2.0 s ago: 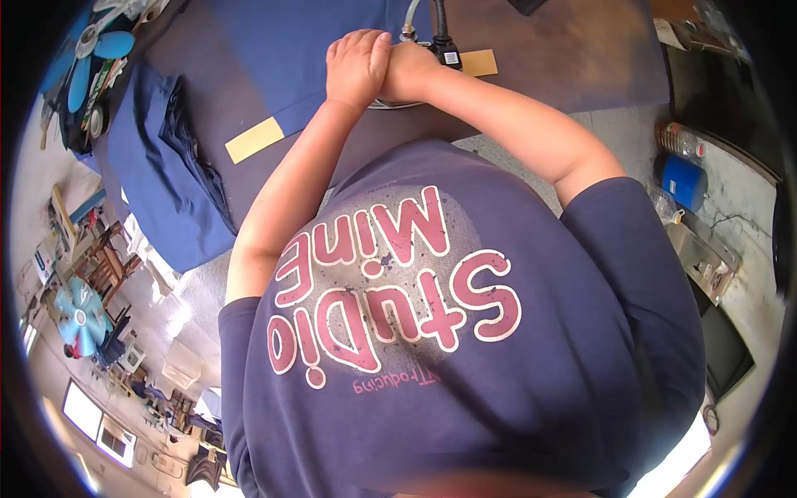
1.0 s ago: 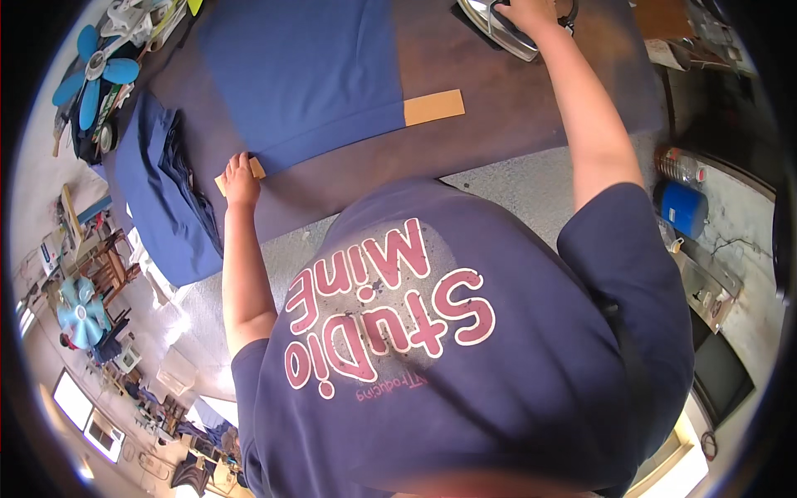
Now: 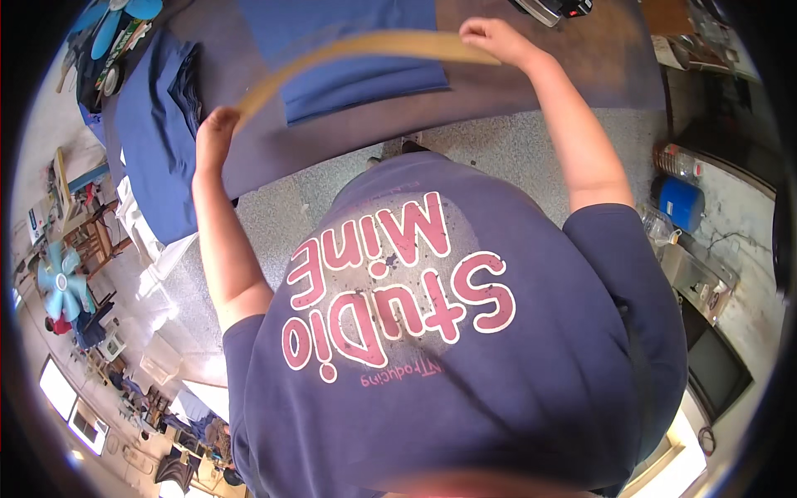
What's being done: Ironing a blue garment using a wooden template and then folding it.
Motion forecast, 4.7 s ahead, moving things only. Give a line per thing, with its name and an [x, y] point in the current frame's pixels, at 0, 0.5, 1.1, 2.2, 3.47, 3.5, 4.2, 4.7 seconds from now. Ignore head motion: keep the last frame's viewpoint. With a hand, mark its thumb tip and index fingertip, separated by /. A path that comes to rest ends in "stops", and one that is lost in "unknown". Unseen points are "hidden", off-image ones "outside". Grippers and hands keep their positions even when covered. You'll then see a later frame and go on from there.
long tan template strip: [355, 45] [365, 118] [263, 127] stops
blue fabric panel: [349, 31] [348, 43] [344, 29] [146, 264] [457, 457] [458, 450] [434, 435] [434, 435]
left hand: [237, 119]/[235, 115] [298, 124]/[295, 111] [278, 84]/[264, 88] [175, 407]/[155, 390] [501, 435]/[499, 434] [499, 422]/[498, 419] [406, 415]/[405, 413] [218, 215]/[212, 213]
right hand: [466, 39]/[464, 36] [439, 82]/[442, 77] [435, 33]/[447, 23] unknown

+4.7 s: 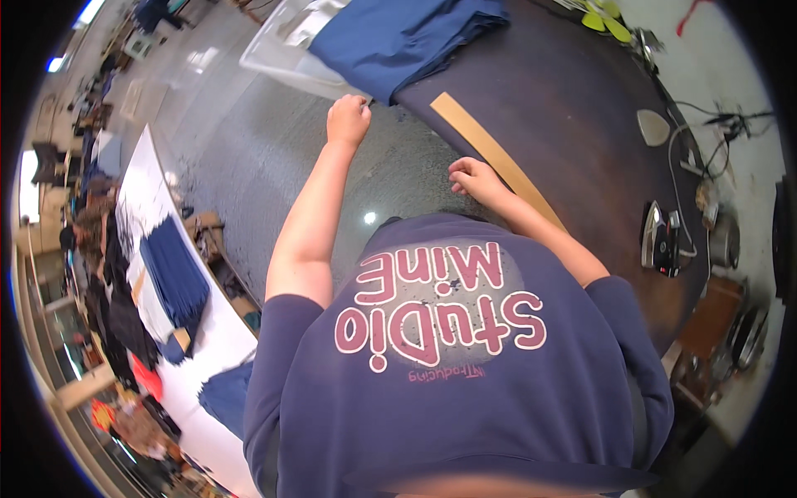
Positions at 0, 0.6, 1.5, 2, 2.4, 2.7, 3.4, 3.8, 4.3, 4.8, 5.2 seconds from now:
blue fabric panel: [401, 37] [400, 37] [387, 46] [381, 48] [382, 48] [379, 46] [384, 42] [382, 50] [379, 52] [378, 30] outside
left hand: [366, 108]/[364, 101] [386, 82]/[384, 80] [347, 80]/[351, 94] [373, 91]/[371, 98] [373, 93]/[367, 101] [371, 92]/[369, 98] [315, 52]/[313, 55] [313, 50]/[314, 54] [314, 49]/[314, 53] [322, 18]/[325, 19] outside
right hand: [453, 176]/[450, 172] [438, 118]/[437, 118] [381, 93]/[380, 101] [382, 94]/[383, 101] [381, 95]/[384, 102] [377, 94]/[382, 100] [386, 98]/[398, 102] [383, 97]/[400, 102] [380, 98]/[391, 104] [405, 39]/[406, 42] outside

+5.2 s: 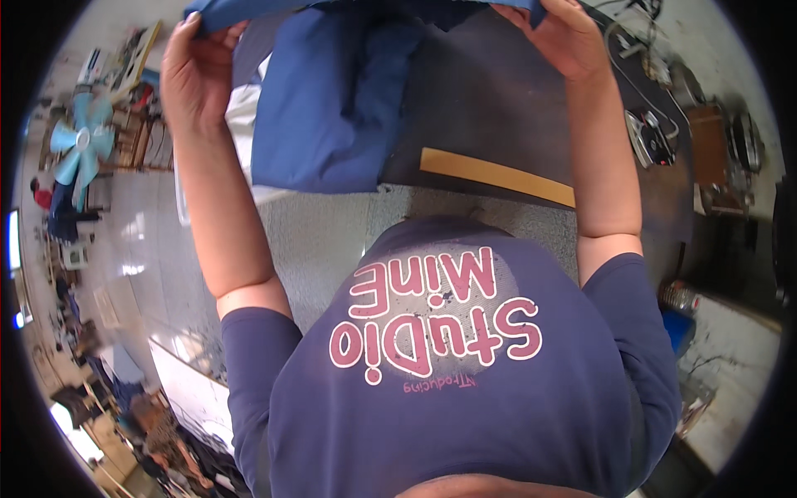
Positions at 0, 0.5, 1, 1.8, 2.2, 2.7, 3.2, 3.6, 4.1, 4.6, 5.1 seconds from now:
long tan template strip: [517, 179] [517, 179] [517, 179] [517, 179] [520, 189] [529, 160] [521, 158] [516, 157] stops
blue fabric panel: [361, 10] [509, 25] [556, 13] [547, 104] [541, 119] stops

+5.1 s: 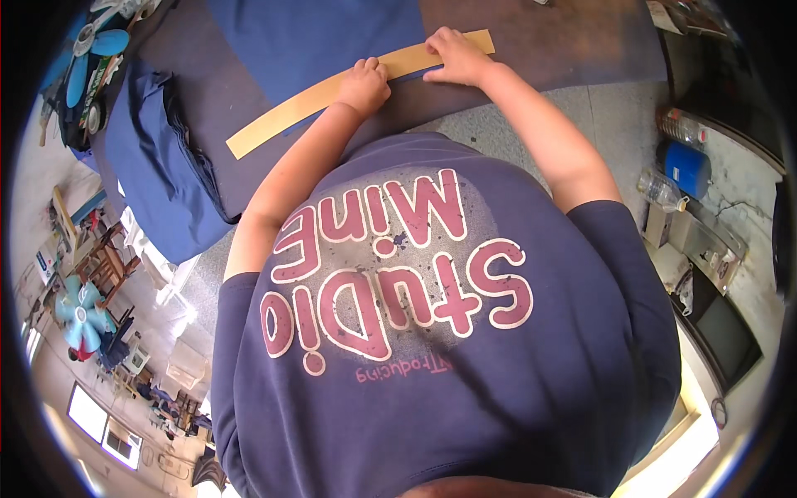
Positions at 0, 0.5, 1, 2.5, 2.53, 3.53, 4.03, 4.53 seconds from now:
left hand: [381, 81]/[381, 77] [386, 89]/[377, 74] [394, 78]/[387, 70] [393, 77]/[381, 72] [392, 78]/[381, 73] [364, 84]/[358, 85] [363, 83]/[357, 84] [360, 87]/[407, 76]

